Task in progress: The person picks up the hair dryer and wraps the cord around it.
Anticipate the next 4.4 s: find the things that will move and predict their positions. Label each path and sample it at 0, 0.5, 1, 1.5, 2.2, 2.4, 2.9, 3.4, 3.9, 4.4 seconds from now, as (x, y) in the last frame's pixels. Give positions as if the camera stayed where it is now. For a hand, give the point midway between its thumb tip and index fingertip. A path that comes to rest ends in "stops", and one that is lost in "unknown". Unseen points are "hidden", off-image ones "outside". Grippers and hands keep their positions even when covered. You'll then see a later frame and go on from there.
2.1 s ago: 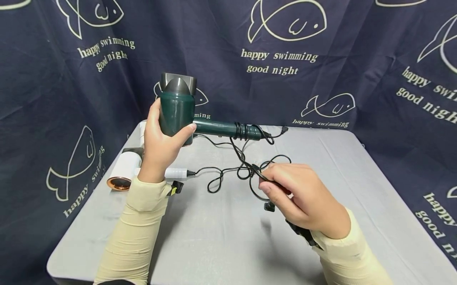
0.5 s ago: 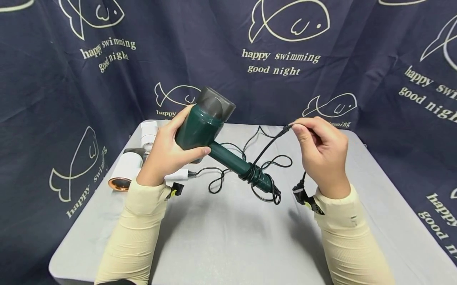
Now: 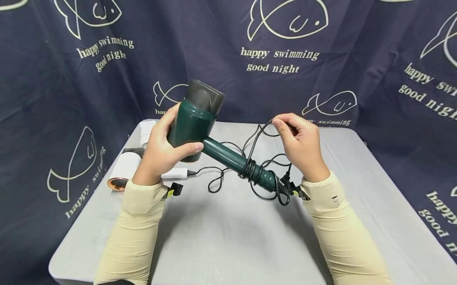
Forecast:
dark green hair dryer: (201, 138) (192, 128) (182, 119) (172, 113) (178, 114) (182, 116) (197, 127) (203, 134) (203, 138) (200, 139)
left hand: (200, 124) (190, 116) (179, 110) (170, 104) (175, 104) (181, 106) (197, 114) (204, 121) (202, 125) (199, 125)
right hand: (278, 122) (260, 138) (248, 148) (237, 161) (242, 168) (248, 164) (261, 157) (267, 157) (266, 156) (264, 151)

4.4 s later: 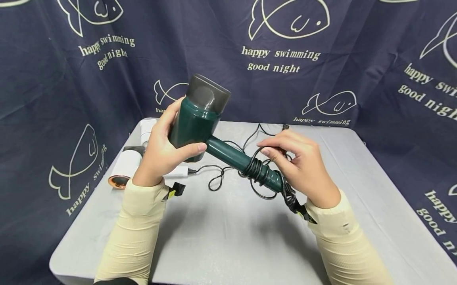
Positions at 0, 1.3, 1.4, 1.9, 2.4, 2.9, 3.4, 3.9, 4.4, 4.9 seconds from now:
dark green hair dryer: (203, 136) (181, 114) (178, 112) (168, 106) (173, 110) (194, 123) (208, 132) (213, 137) (218, 139) (213, 142)
left hand: (202, 123) (177, 104) (174, 103) (163, 97) (170, 99) (193, 110) (208, 118) (213, 124) (219, 127) (214, 129)
right hand: (266, 149) (237, 168) (236, 170) (238, 178) (251, 166) (269, 156) (262, 167) (270, 159) (265, 168) (284, 147)

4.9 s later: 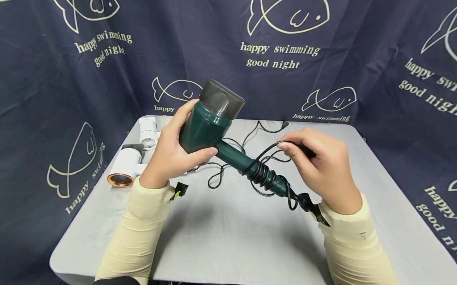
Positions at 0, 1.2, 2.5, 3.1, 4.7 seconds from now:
dark green hair dryer: (211, 139) (197, 125) (203, 123) (210, 135) (338, 134)
left hand: (212, 126) (191, 110) (200, 110) (212, 123) (214, 129)
right hand: (284, 144) (252, 158) (253, 154) (248, 155) (359, 147)

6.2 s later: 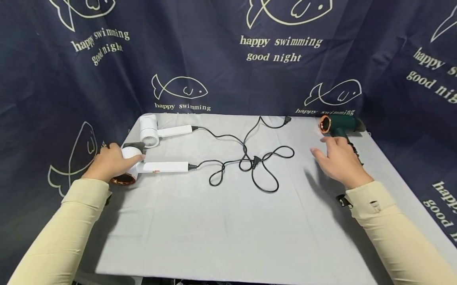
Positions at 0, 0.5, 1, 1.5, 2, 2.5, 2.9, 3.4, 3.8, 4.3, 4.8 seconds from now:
white hair dryer with black nozzle and copper ring: (134, 165) (134, 165) (130, 153) (136, 135) (137, 107) (145, 112) (150, 111) (150, 115) (154, 116) (158, 117) (192, 124)
left hand: (132, 153) (130, 159) (129, 148) (127, 117) (128, 87) (134, 93) (137, 93) (140, 94) (142, 96) (153, 98) (185, 105)
right hand: (322, 143) (313, 147) (304, 149) (281, 150) (269, 146) (288, 142) (292, 155) (295, 144) (300, 136) (289, 156) (262, 181)

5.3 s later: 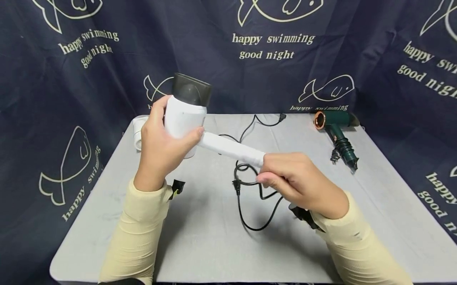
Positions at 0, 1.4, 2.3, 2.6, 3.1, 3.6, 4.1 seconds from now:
white hair dryer with black nozzle and copper ring: (196, 135) (175, 125) (138, 110) (146, 112) (163, 119) (169, 126) (175, 126)
left hand: (189, 113) (167, 104) (119, 91) (133, 91) (153, 94) (164, 104) (171, 106)
right hand: (268, 184) (269, 142) (257, 173) (273, 153) (298, 118) (296, 100) (283, 105)

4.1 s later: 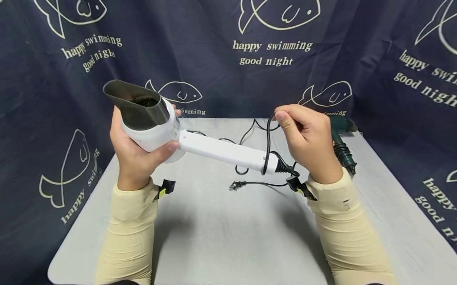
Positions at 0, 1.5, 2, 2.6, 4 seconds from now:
white hair dryer with black nozzle and copper ring: (172, 137) (155, 121) (163, 121) (180, 132) (151, 126)
left hand: (168, 118) (145, 103) (157, 104) (176, 115) (145, 107)
right hand: (280, 117) (251, 157) (263, 155) (273, 146) (253, 150)

